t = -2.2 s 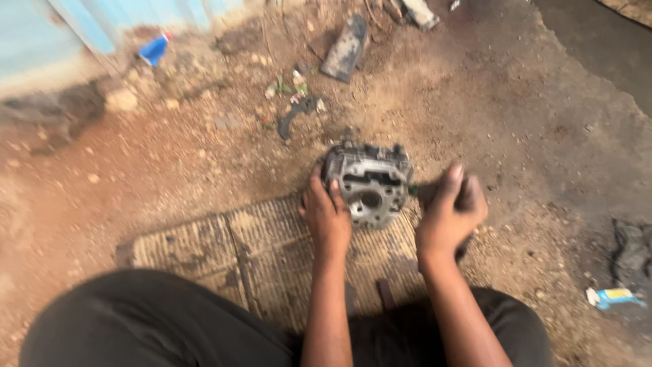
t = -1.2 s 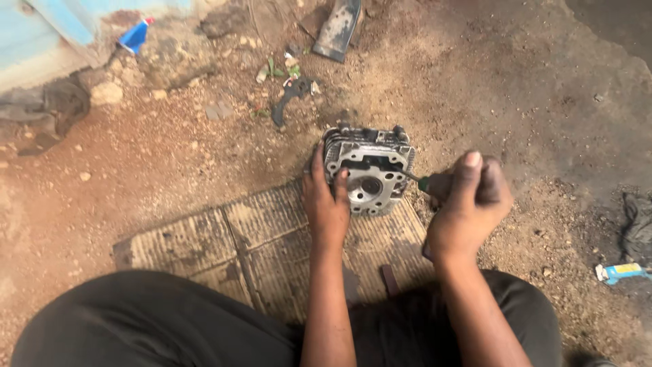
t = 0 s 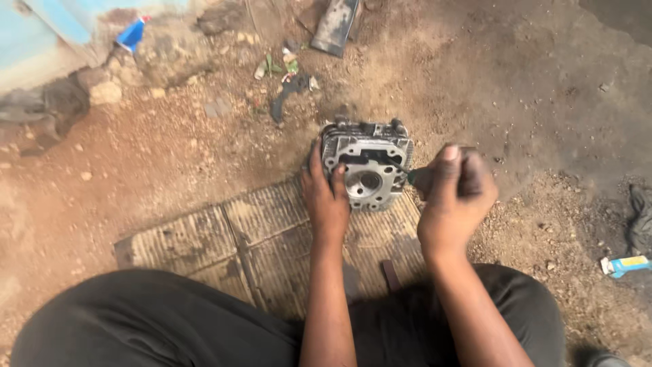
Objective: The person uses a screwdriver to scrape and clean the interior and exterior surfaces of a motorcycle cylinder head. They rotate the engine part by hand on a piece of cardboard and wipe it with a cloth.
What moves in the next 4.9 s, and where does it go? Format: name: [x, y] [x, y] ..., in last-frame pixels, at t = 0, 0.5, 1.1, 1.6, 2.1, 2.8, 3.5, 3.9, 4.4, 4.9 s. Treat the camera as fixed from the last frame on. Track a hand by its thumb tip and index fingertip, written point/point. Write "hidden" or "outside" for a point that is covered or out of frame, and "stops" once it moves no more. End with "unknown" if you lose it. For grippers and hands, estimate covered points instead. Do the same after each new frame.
green-handled screwdriver: [415, 177] [416, 160] [416, 161] [424, 172] [417, 175] [424, 174] [416, 161] [421, 175] [416, 167] [422, 180]
dirty dark red cloth: [428, 187] [475, 210] [432, 168] [442, 183] [434, 185] [439, 182] [430, 170] [437, 184] [428, 177] [438, 190]
right hand: [444, 134]/[429, 157] [454, 134]/[439, 160] [471, 134]/[451, 159] [485, 130]/[464, 154] [464, 139]/[447, 165] [467, 131]/[451, 154] [458, 145]/[445, 177] [470, 144]/[457, 179] [461, 144]/[445, 171] [472, 134]/[456, 167]

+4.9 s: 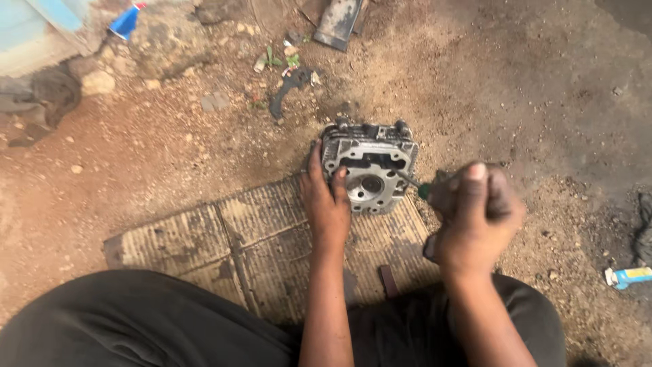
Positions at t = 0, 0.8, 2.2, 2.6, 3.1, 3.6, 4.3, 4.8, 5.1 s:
green-handled screwdriver: [425, 191] [417, 182] [418, 219] [422, 205] [434, 209] [428, 222] [421, 212] [459, 211] [452, 196]
dirty dark red cloth: [441, 202] [429, 196] [478, 359] [448, 225] [495, 173] [475, 221] [485, 255] stops
left hand: [341, 162]/[316, 136] [342, 167]/[316, 142] [403, 184]/[427, 209] [438, 210]/[404, 226] [446, 216]/[414, 220] [437, 221]/[422, 217] [431, 195]/[415, 214] [349, 182]/[365, 177] [343, 164]/[283, 148]
right hand: [479, 145]/[460, 179] [463, 149]/[447, 179] [561, 277]/[499, 260] [448, 201]/[482, 181] [539, 162]/[529, 161] [452, 182]/[451, 175] [441, 214]/[431, 201] [473, 227]/[457, 211] [481, 215]/[475, 190]

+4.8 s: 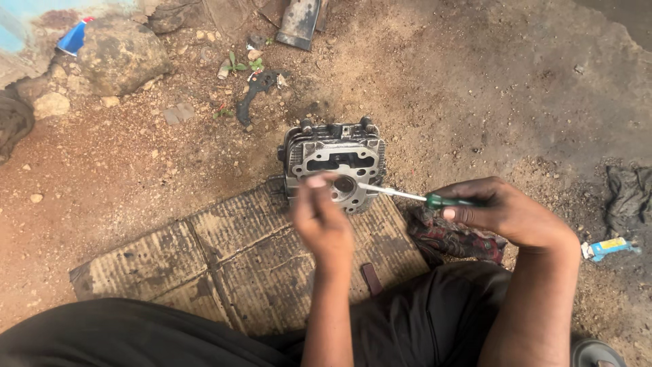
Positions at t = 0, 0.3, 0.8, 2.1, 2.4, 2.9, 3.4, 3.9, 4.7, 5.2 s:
metal motorcycle cylinder head: [334, 165] [334, 165] [340, 165] [336, 140] [343, 140] [335, 150] stops
green-handled screwdriver: [430, 200] [422, 185] [445, 181] [441, 157] [428, 164] [404, 167] [404, 165] [408, 168] [410, 177] [427, 167]
left hand: [319, 179]/[335, 173] [314, 162]/[253, 151] [330, 165]/[251, 154] [331, 106]/[302, 120] [342, 105]/[306, 113] [330, 119]/[300, 127] [328, 122]/[302, 131] [329, 122]/[301, 129] [329, 123]/[302, 130] [329, 118]/[305, 128]
right hand: [444, 214]/[429, 200] [450, 201]/[444, 178] [470, 198]/[466, 177] [478, 142]/[479, 145] [448, 151]/[457, 151] [420, 154]/[427, 152] [428, 147]/[428, 149] [428, 148]/[432, 155] [430, 160]/[436, 167] [457, 147]/[455, 159]

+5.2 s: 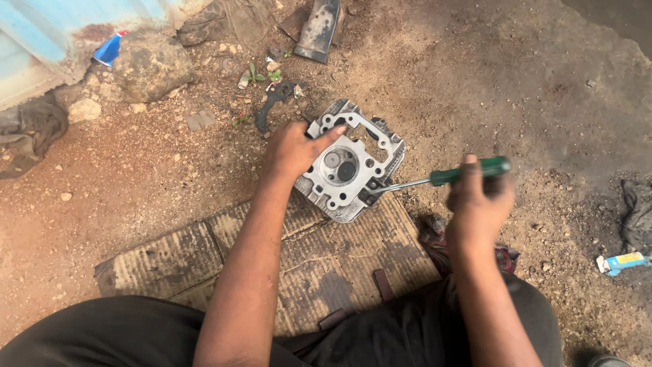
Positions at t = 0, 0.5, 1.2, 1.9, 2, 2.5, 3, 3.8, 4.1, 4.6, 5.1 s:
green-handled screwdriver: [439, 177] [408, 183] [417, 173] [405, 164] [413, 161] [426, 174] [409, 173] [440, 170] [418, 184] [421, 204] [460, 202]
right hand: [468, 158]/[466, 169] [408, 177]/[422, 173] [439, 145]/[435, 159] [404, 160]/[422, 154] [417, 145]/[432, 147] [452, 154]/[445, 163] [420, 158]/[430, 159] [468, 146]/[469, 156] [434, 173]/[441, 173] [444, 198]/[441, 209] [495, 195]/[489, 203]

